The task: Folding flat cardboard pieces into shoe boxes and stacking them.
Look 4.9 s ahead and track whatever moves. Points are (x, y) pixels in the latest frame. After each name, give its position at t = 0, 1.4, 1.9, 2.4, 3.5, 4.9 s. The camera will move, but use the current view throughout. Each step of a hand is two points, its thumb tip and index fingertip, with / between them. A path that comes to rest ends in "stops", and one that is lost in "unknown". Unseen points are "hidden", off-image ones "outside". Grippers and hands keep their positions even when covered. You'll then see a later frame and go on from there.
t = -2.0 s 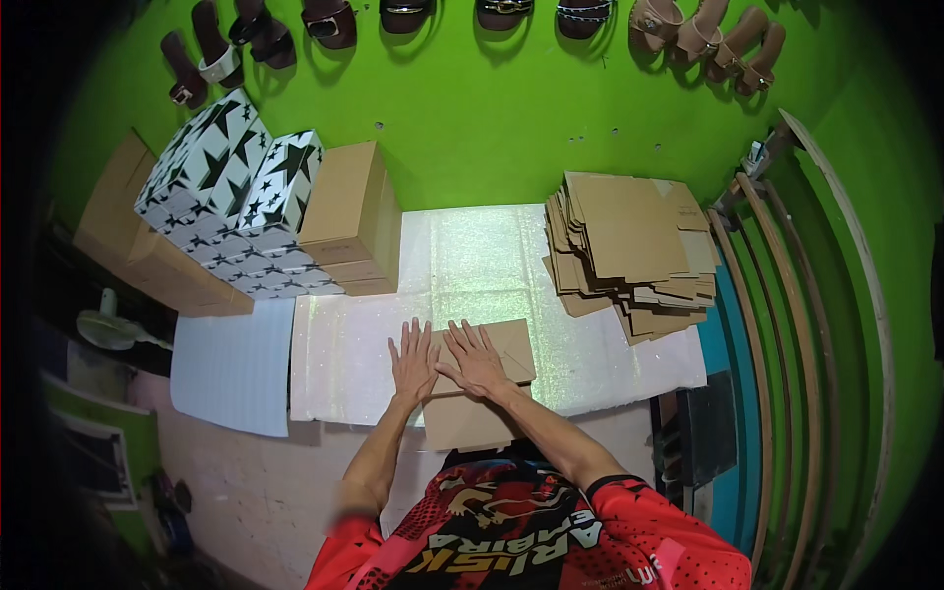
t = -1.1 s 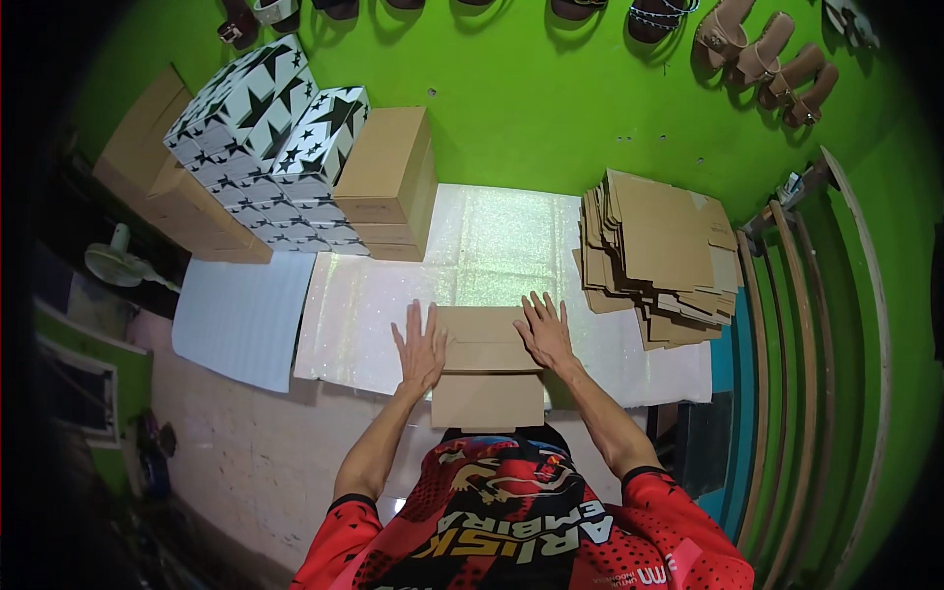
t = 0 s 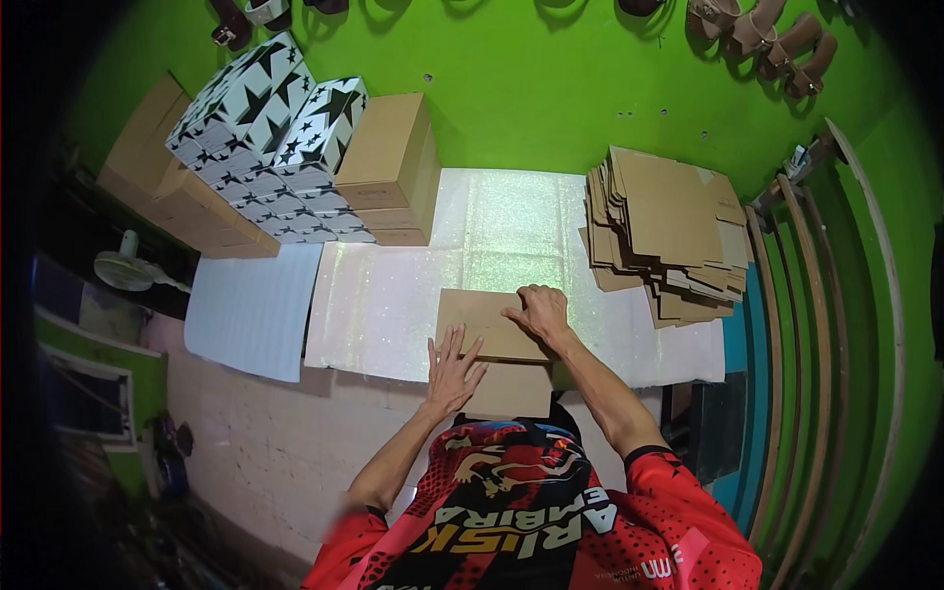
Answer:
brown cardboard shoe box: (499, 345) (498, 344) (500, 347) (503, 344) (504, 293) (504, 298)
left hand: (485, 368)/(481, 337) (506, 369)/(502, 326) (465, 370)/(473, 292) (449, 277)/(442, 288) (439, 329)/(416, 304) (443, 290)/(448, 277)
right hand: (503, 313)/(525, 302) (505, 300)/(512, 287) (535, 369)/(525, 299) (560, 287)/(576, 290) (560, 332)/(587, 305) (566, 284)/(563, 276)

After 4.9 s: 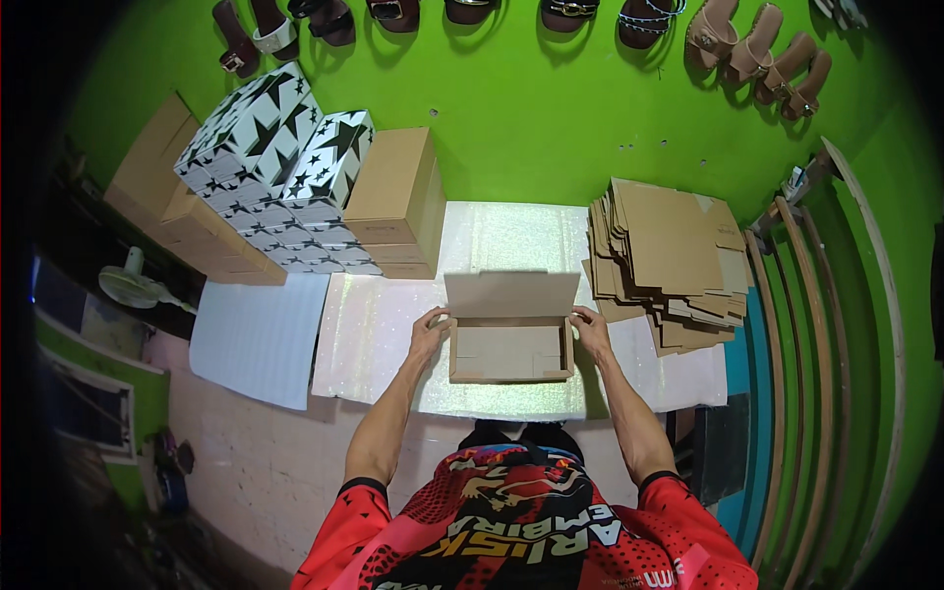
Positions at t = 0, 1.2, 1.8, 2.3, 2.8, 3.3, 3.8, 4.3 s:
brown cardboard shoe box: (510, 330) (511, 351) (509, 351) (507, 324) (502, 334) (504, 325) (495, 285) (403, 183)
left hand: (451, 322)/(455, 310) (499, 390)/(498, 345) (506, 392)/(513, 356) (488, 346)/(495, 324) (497, 402)/(494, 362) (490, 389)/(491, 363) (480, 363)/(479, 332) (395, 270)/(377, 227)
right hand: (571, 315)/(568, 307) (526, 390)/(529, 346) (517, 384)/(518, 345) (517, 348)/(540, 320) (510, 403)/(508, 369) (518, 392)/(507, 365) (525, 367)/(499, 337) (441, 274)/(405, 232)

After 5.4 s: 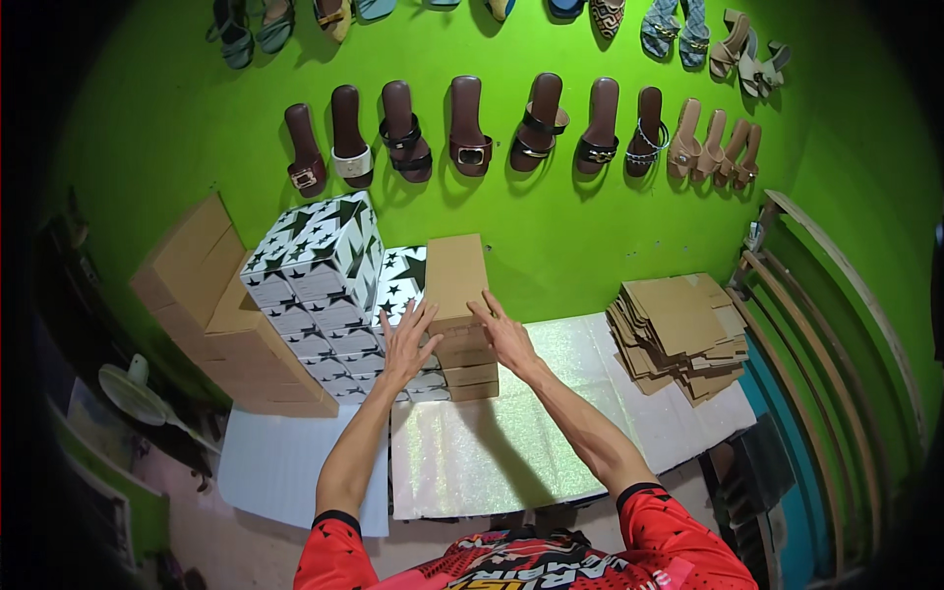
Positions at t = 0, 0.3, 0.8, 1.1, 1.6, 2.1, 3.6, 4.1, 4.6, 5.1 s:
brown cardboard shoe box: (679, 314) (679, 314) (679, 314) (679, 314) (682, 319) (604, 390) (554, 430) (559, 440) (569, 455) (581, 466)
left hand: (439, 338)/(435, 304) (441, 340)/(426, 300) (574, 363)/(573, 322) (650, 376)/(639, 343) (662, 364)/(634, 350) (567, 449)/(535, 447) (509, 455)/(488, 448) (494, 429)/(493, 436) (536, 465)/(510, 443) (520, 461)/(511, 487)
right hand: (492, 332)/(474, 303) (478, 331)/(472, 298) (597, 336)/(605, 314) (674, 339)/(683, 324) (686, 342)/(699, 330) (633, 443)/(634, 419) (597, 391)/(595, 403) (610, 412)/(606, 432) (607, 447)/(614, 428) (617, 451)/(630, 450)

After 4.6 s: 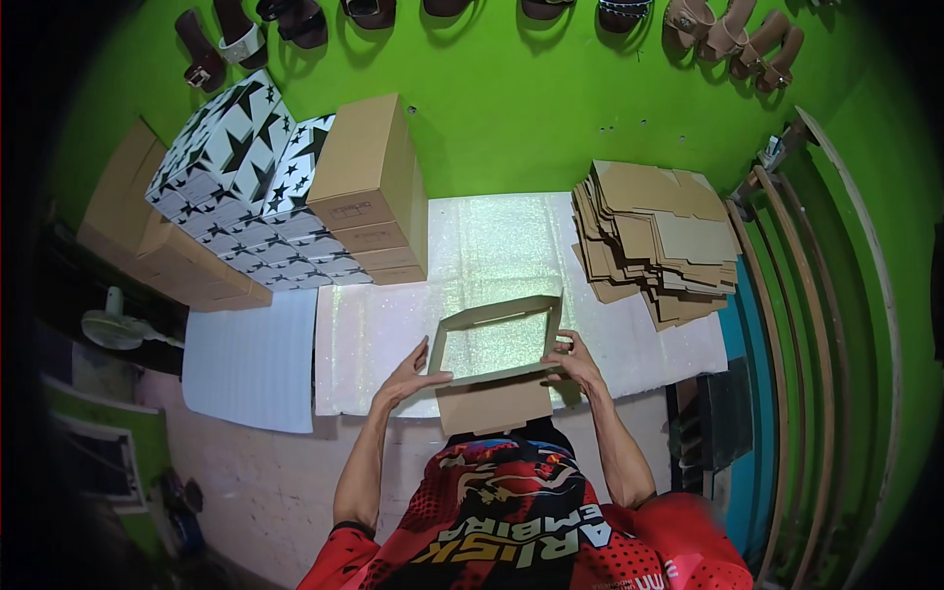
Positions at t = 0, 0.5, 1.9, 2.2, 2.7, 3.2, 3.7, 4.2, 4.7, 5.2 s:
brown cardboard shoe box: (494, 363) (500, 382) (496, 366) (500, 366) stops
left hand: (453, 370)/(436, 337) (441, 361)/(434, 387) (485, 341)/(471, 314) (485, 341)/(470, 317) (484, 394)/(461, 342) (482, 409)/(452, 346) (471, 363)/(434, 327) (464, 364)/(443, 330) (435, 388)/(432, 358) (440, 375)/(415, 349)
right hand: (543, 360)/(559, 335) (544, 374)/(562, 373) (490, 354)/(498, 313) (514, 359)/(526, 318) (515, 359)/(535, 316) (531, 396)/(536, 347) (528, 378)/(556, 331) (539, 349)/(559, 315) (564, 404)/(554, 356) (539, 344)/(563, 309)

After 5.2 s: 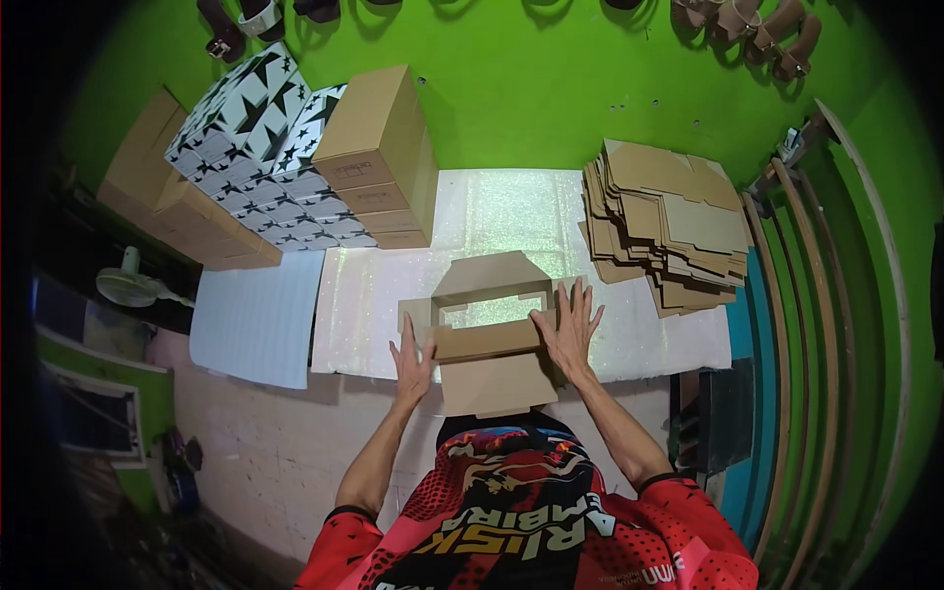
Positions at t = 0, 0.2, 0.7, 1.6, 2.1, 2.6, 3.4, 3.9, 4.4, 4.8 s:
left hand: (430, 340)/(409, 313) (451, 339)/(429, 312) (509, 348)/(495, 310) (515, 354)/(497, 311) (511, 356)/(496, 313) (430, 343)/(398, 323) (491, 358)/(465, 309) (464, 321)/(426, 279) (462, 312)/(448, 286) (463, 318)/(452, 298)
right hand: (531, 316)/(560, 284) (533, 310)/(562, 280) (544, 321)/(573, 293) (516, 341)/(531, 308) (508, 348)/(526, 307) (488, 359)/(496, 310) (491, 358)/(498, 315) (519, 307)/(540, 266) (540, 298)/(541, 278) (529, 304)/(540, 292)

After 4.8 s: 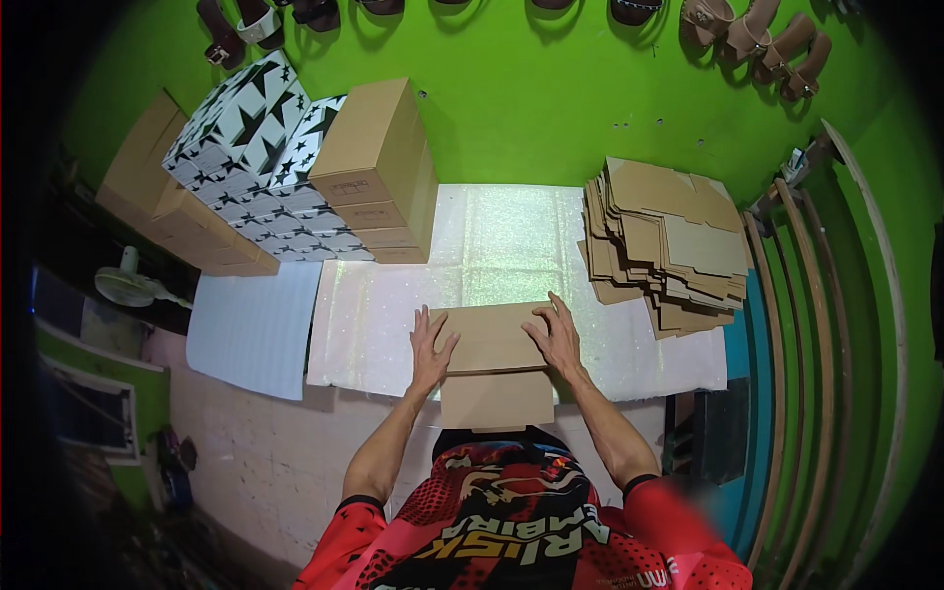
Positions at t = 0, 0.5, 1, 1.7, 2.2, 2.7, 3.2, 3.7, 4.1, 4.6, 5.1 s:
brown cardboard shoe box: (494, 358) (492, 358) (494, 359) (488, 354) (496, 353) (500, 241) (495, 309) (494, 307) (495, 308) (498, 307) (491, 331)
left hand: (458, 337)/(448, 317) (501, 372)/(488, 336) (502, 373)/(494, 336) (457, 327)/(422, 293) (443, 295)/(430, 313) (420, 257)/(417, 247) (421, 359)/(419, 341) (441, 343)/(431, 318) (433, 340)/(424, 317) (438, 300)/(438, 285) (425, 306)/(428, 291)
right hand: (525, 325)/(536, 313) (492, 328)/(500, 297) (489, 327)/(500, 300) (522, 318)/(554, 283) (540, 298)/(560, 301) (573, 254)/(583, 241) (572, 349)/(573, 335) (547, 337)/(558, 309) (550, 333)/(558, 310) (555, 300)/(556, 285) (564, 300)/(560, 292)

